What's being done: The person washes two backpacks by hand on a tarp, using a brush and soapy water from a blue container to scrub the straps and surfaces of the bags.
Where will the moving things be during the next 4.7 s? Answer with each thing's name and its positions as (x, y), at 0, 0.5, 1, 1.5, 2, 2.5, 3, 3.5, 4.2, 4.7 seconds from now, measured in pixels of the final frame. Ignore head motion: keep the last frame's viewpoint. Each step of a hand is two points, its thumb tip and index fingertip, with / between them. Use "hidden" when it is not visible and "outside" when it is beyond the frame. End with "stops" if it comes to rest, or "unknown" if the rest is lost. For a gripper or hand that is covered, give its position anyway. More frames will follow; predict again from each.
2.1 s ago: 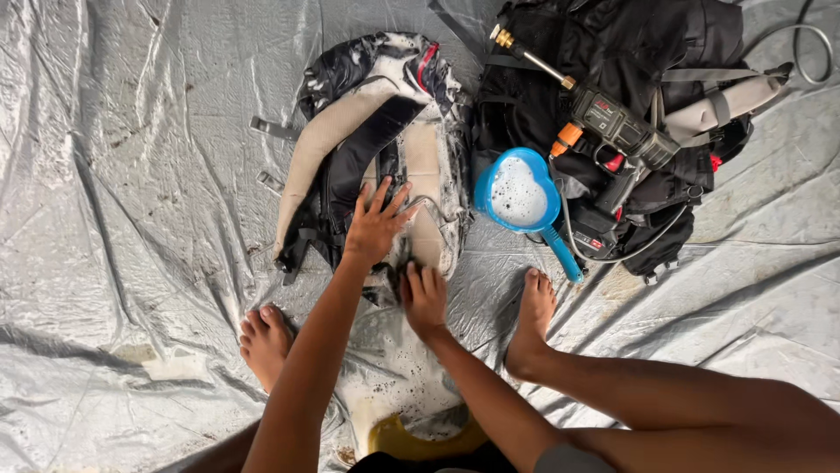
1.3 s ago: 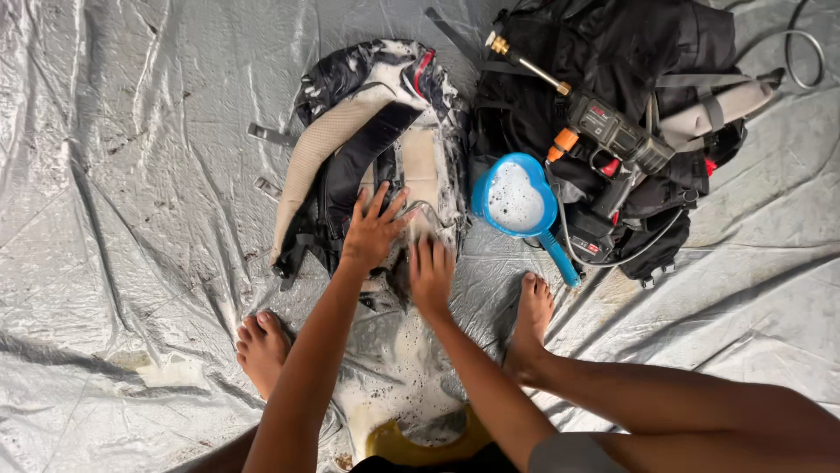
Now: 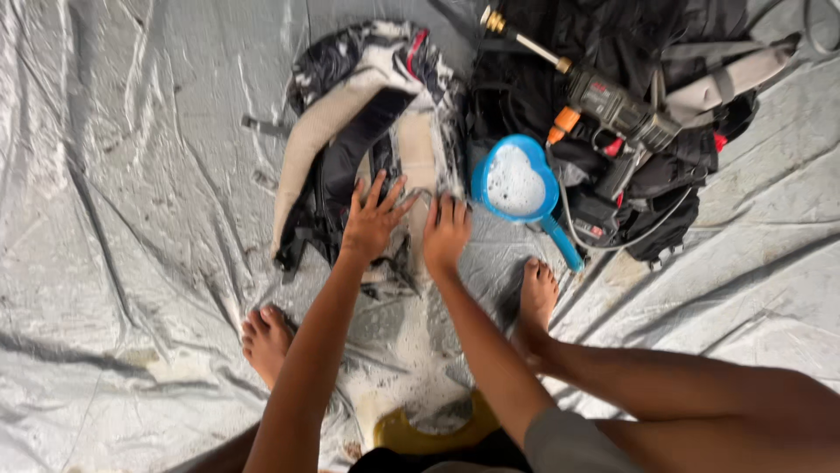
small dark scrub brush: (446, 208) (445, 220) (425, 233) (426, 252) (431, 265) (431, 271) (410, 265) (414, 257) (518, 210) (521, 163)
left hand: (400, 214)/(418, 192) (402, 216)/(420, 195) (401, 217)/(413, 195) (399, 217)/(414, 194) (398, 218)/(413, 195) (395, 218)/(409, 198) (392, 223)/(405, 196) (390, 200)/(380, 198) (431, 260)/(429, 204) (434, 253)/(446, 233)
right hand: (433, 198)/(441, 196) (433, 207)/(438, 202) (415, 226)/(419, 219) (412, 254)/(417, 230) (417, 263)/(426, 240) (421, 275)/(422, 252) (399, 267)/(393, 244) (399, 260)/(395, 238) (500, 213)/(497, 193) (515, 170)/(531, 144)

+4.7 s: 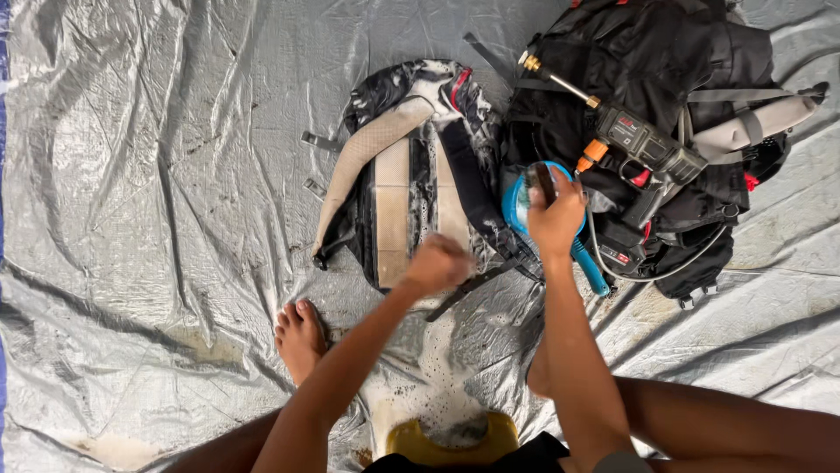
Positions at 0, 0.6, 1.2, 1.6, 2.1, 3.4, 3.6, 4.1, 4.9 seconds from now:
small dark scrub brush: (545, 185) (400, 269) (399, 226) (387, 241) (393, 285) (391, 284) (399, 220) (392, 242) (398, 234)
left hand: (457, 266)/(470, 248) (388, 219)/(399, 191) (378, 209)/(392, 198) (376, 206)/(400, 192) (384, 215)/(402, 194) (389, 218)/(414, 185) (386, 212)/(413, 182) (385, 211)/(409, 183) (377, 205)/(408, 185)
right hand: (538, 191)/(555, 168) (403, 276)/(397, 273) (393, 231)/(384, 228) (378, 247)/(369, 236) (389, 293)/(376, 284) (399, 293)/(376, 283) (402, 228)/(388, 214) (382, 246)/(379, 240) (390, 246)/(381, 220)

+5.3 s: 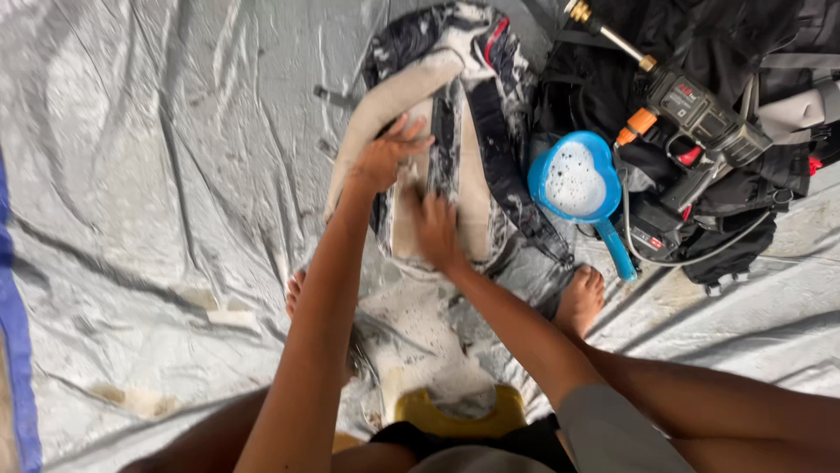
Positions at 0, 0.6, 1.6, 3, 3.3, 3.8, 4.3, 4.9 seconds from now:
small dark scrub brush: (420, 204) (399, 246) (401, 234) (436, 247) (437, 201) (394, 242) (461, 242) (463, 174)
left hand: (397, 166)/(434, 143) (392, 166)/(431, 146) (393, 166)/(430, 147) (393, 170)/(434, 145) (394, 169)/(434, 146) (389, 167)/(432, 145) (429, 207)/(438, 139) (410, 259)/(419, 174)
right hand: (412, 213)/(410, 197) (391, 252)/(383, 235) (393, 237)/(376, 220) (428, 248)/(422, 222) (424, 201)/(426, 174) (394, 254)/(379, 232) (459, 246)/(449, 224) (457, 173)/(448, 151)

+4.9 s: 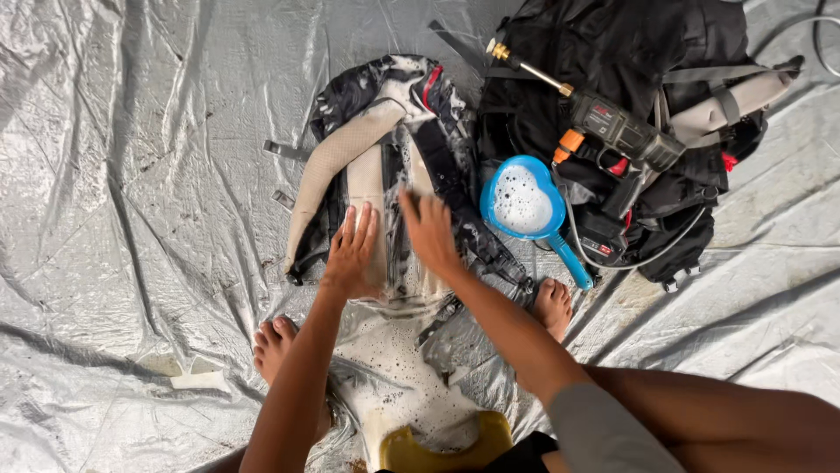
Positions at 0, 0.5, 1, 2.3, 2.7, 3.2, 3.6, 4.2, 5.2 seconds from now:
small dark scrub brush: (416, 208) (436, 179) (439, 211) (431, 198) (435, 221) (440, 208) (481, 195) (496, 182) (397, 203)
left hand: (377, 295)/(375, 212) (380, 294)/(377, 214) (382, 294)/(377, 212) (381, 290)/(376, 213) (344, 220)/(333, 188) (429, 274)/(411, 263) (416, 261)/(406, 224) (421, 264)/(403, 231) (419, 273)/(405, 239)
right hand: (411, 207)/(399, 188) (429, 183)/(427, 160) (431, 210)/(428, 189) (423, 200)/(423, 180) (429, 220)/(421, 204) (428, 213)/(435, 183) (473, 192)/(491, 167) (488, 194)/(506, 167) (406, 213)/(389, 193)

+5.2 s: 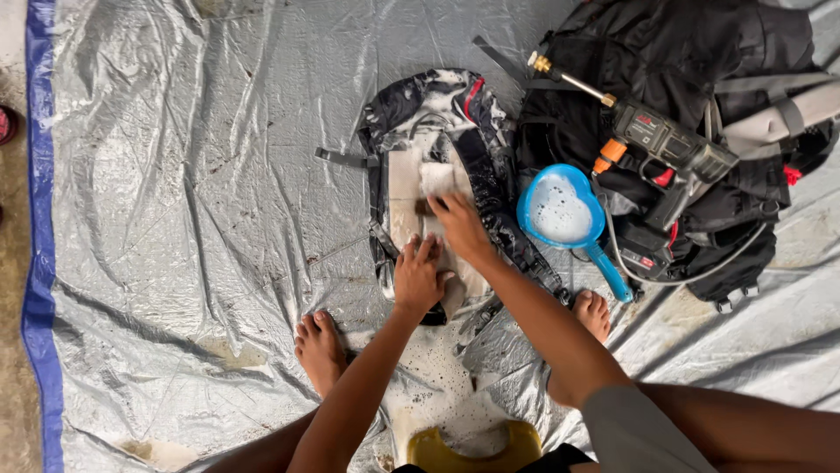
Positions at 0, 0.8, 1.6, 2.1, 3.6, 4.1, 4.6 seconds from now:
small dark scrub brush: (433, 206) (442, 229) (439, 184) (439, 190) (446, 208) (442, 217) (440, 202)
left hand: (452, 274)/(439, 241) (439, 279)/(436, 245) (438, 275)/(433, 232) (437, 277)/(432, 238) (433, 277)/(431, 223) (429, 272)/(429, 230) (433, 275)/(427, 231)
right hand: (441, 216)/(426, 196) (443, 244)/(432, 216) (436, 199)/(431, 172) (433, 214)/(435, 177) (443, 224)/(436, 194) (437, 222)/(435, 200) (431, 215)/(439, 184)

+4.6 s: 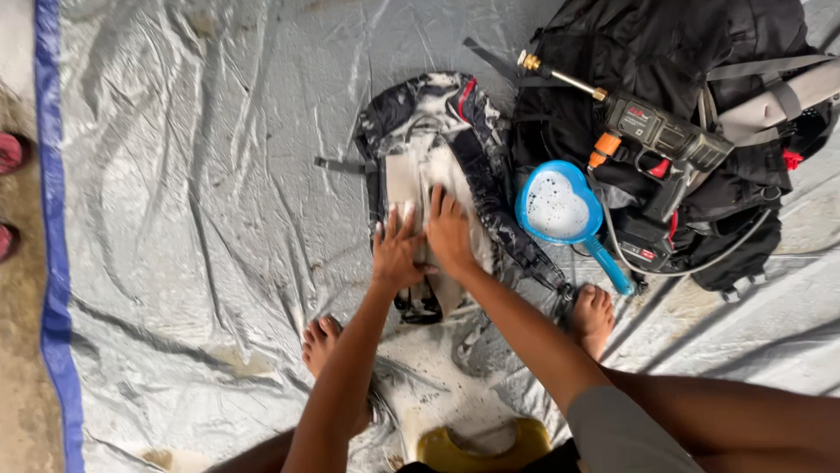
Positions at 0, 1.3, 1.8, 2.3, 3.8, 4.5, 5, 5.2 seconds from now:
small dark scrub brush: (440, 202) (426, 183) (433, 205) (445, 228) (446, 211) (441, 264) (454, 243) (452, 208)
left hand: (437, 275)/(428, 231) (438, 273)/(431, 233) (438, 273)/(431, 234) (438, 273)/(432, 231) (422, 239)/(421, 219) (415, 223)/(423, 210) (432, 212)/(427, 205) (421, 189)/(417, 186)
right hand: (432, 215)/(438, 185) (419, 195)/(418, 168) (431, 213)/(421, 190) (443, 237)/(434, 214) (441, 217)/(433, 193) (446, 272)/(426, 251) (449, 251)/(442, 230) (455, 218)/(447, 199)

